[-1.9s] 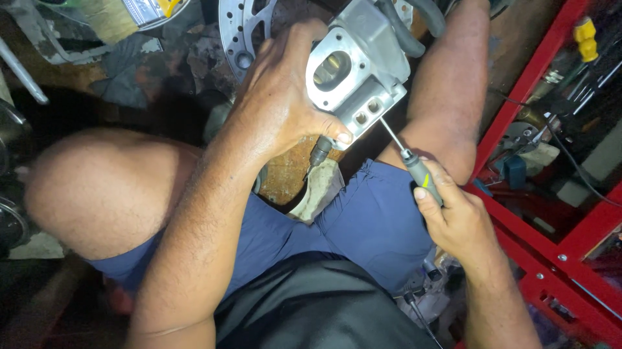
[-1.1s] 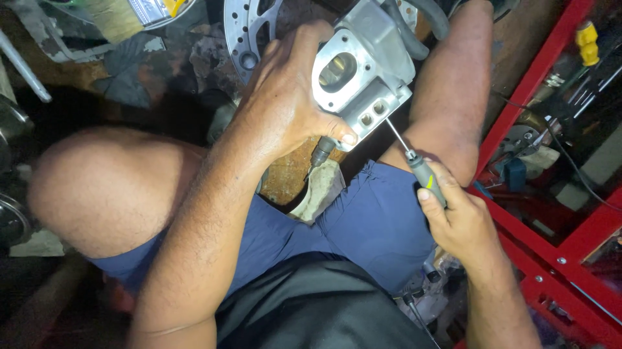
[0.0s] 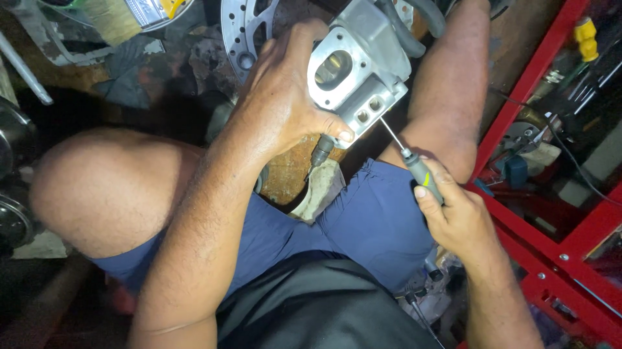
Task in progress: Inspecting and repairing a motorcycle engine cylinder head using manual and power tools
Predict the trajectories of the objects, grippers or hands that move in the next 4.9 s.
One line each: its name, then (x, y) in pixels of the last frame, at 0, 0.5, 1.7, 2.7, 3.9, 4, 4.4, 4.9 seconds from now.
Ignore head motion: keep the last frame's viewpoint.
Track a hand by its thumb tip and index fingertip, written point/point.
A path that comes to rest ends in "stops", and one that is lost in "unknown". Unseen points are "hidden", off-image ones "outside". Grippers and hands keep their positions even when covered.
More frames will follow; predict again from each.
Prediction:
silver motorcycle cylinder head: (359, 71) (360, 71) (343, 72) (342, 59) stops
grey and green flex-shaft grinder handpiece: (421, 174) (422, 174) (415, 170) (419, 168) (432, 180) (433, 181) (434, 177) (442, 181)
left hand: (339, 144)/(325, 39) (340, 143)/(326, 42) (335, 130)/(322, 36) (374, 161)/(424, 126) (437, 179)/(443, 166) (437, 185)/(441, 164) (427, 176)/(448, 165) (425, 181)/(454, 171)
right hand: (422, 192)/(428, 157) (423, 191)/(428, 157) (418, 193)/(420, 159) (423, 190)/(417, 163) (405, 284)/(395, 287) (404, 285)/(394, 287) (407, 286)/(395, 287) (412, 282)/(425, 284)

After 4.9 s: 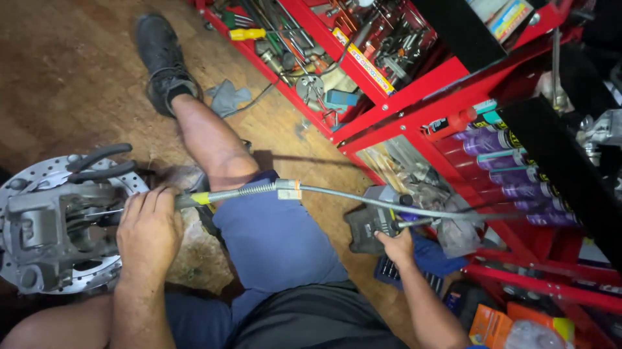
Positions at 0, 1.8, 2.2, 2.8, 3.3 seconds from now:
silver motorcycle cylinder head: (60, 238) (60, 238) (60, 238) (60, 238) (72, 225)
grey and green flex-shaft grinder handpiece: (185, 201) (158, 206) (124, 203) (149, 195) (173, 205)
grey and green rotary tool motor: (373, 227) (355, 40) (370, 65) (358, 68) (345, 71)
left hand: (176, 213)/(175, 192) (172, 205)/(185, 195) (127, 191)/(129, 194) (159, 196)/(141, 171) (68, 225)/(5, 212)
right hand: (376, 233)/(392, 221) (351, 82)/(374, 58) (382, 78)/(415, 73) (194, 216)/(187, 174) (238, 207)/(230, 198)

